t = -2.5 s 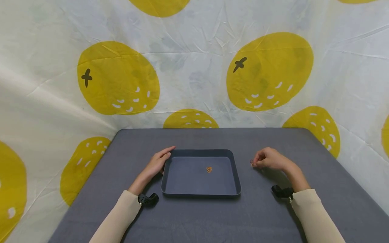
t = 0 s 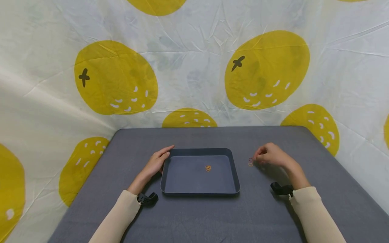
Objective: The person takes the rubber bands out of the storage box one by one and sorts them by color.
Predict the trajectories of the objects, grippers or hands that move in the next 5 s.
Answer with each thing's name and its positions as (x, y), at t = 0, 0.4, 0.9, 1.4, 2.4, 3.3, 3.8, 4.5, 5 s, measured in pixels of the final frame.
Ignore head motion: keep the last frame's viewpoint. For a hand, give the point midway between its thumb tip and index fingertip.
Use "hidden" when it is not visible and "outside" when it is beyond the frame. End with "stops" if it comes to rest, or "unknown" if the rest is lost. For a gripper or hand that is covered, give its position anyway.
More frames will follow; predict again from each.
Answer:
right hand: (260, 160) (257, 157) (249, 155) (229, 151) (211, 163) (212, 169) stops

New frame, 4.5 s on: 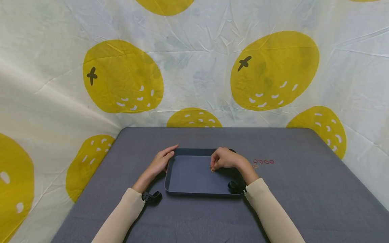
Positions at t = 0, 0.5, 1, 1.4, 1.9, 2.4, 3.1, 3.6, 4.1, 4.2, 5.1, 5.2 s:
yellow rubber band: (212, 169) (213, 168) (213, 166) (213, 162) (215, 157) (228, 154) (251, 158) (260, 163) (262, 166) stops
right hand: (216, 170) (218, 168) (218, 165) (220, 160) (221, 156) (233, 155) (256, 159) (267, 163) (268, 166) stops

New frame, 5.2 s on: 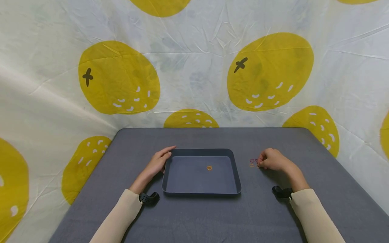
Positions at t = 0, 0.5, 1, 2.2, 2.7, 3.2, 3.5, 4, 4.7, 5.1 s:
right hand: (264, 166) (264, 166) (263, 164) (249, 156) (230, 151) (216, 154) (213, 159) (214, 166) stops

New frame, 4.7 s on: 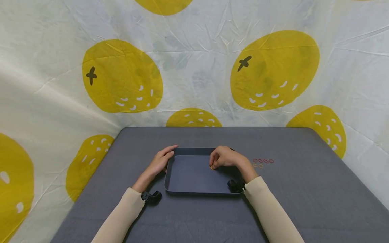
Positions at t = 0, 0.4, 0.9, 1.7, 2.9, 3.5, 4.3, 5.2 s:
yellow rubber band: hidden (211, 167) (212, 167) (212, 165) (215, 156) (227, 154) (259, 157) (267, 166)
right hand: (216, 168) (216, 168) (217, 167) (217, 165) (221, 156) (232, 153) (264, 157) (273, 168)

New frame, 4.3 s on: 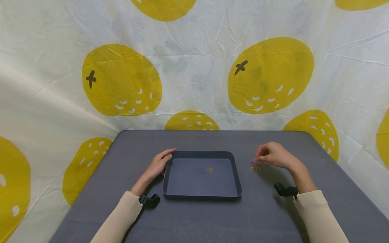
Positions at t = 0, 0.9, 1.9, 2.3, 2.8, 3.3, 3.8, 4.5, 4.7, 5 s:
yellow rubber band: (256, 161) (264, 169) stops
right hand: (261, 161) (270, 171) (268, 172) (269, 170) (266, 166) (254, 160) (235, 154) (215, 158) (214, 161) (214, 167)

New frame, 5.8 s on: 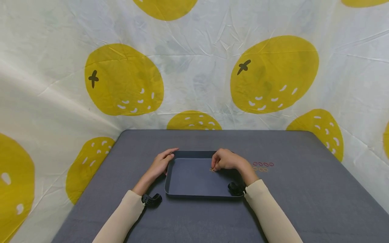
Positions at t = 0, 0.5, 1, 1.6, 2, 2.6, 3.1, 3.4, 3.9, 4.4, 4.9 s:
yellow rubber band: hidden (213, 170) (213, 170) (213, 169) (213, 168) (214, 163) (221, 159) (230, 157) (243, 158) (259, 161) (270, 166)
right hand: (218, 170) (218, 171) (219, 169) (219, 169) (220, 166) (220, 162) (227, 159) (236, 158) (249, 159) (266, 161) (277, 167)

